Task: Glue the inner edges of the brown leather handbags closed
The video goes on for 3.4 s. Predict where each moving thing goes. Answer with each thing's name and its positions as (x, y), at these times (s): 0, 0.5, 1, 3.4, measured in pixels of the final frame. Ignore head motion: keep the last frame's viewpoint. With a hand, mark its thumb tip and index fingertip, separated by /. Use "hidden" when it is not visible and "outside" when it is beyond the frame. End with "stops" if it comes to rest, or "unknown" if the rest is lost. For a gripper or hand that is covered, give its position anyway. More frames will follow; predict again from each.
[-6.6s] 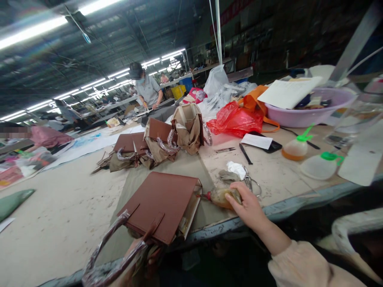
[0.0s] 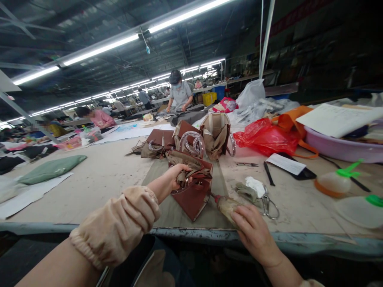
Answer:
glue bottle with red nozzle: (229, 208) (227, 211) (234, 199) (236, 196)
right hand: (241, 222)/(229, 215) (233, 218)/(230, 212) (242, 212)/(237, 204) (248, 210)/(240, 199)

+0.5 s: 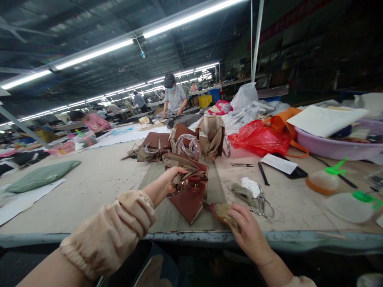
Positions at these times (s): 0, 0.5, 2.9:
glue bottle with red nozzle: (224, 213) (229, 200) (231, 197)
right hand: (230, 220)/(226, 213) (238, 213)/(232, 206) (243, 210)/(235, 200)

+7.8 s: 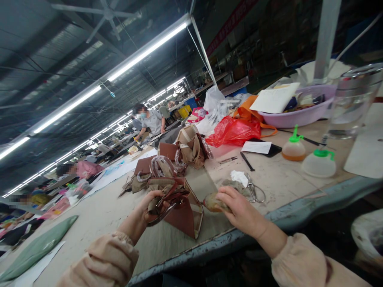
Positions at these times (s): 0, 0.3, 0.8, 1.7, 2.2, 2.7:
brown leather handbag: (178, 207) (179, 208) (180, 208) (181, 210) (174, 206) (167, 202)
glue bottle with red nozzle: (215, 203) (215, 191) (218, 188) (217, 189) (236, 178) (240, 182)
right hand: (221, 204)/(215, 200) (221, 192)/(220, 187) (223, 186)/(224, 182) (223, 185)/(224, 182) (243, 174)/(240, 173) (246, 180)/(243, 178)

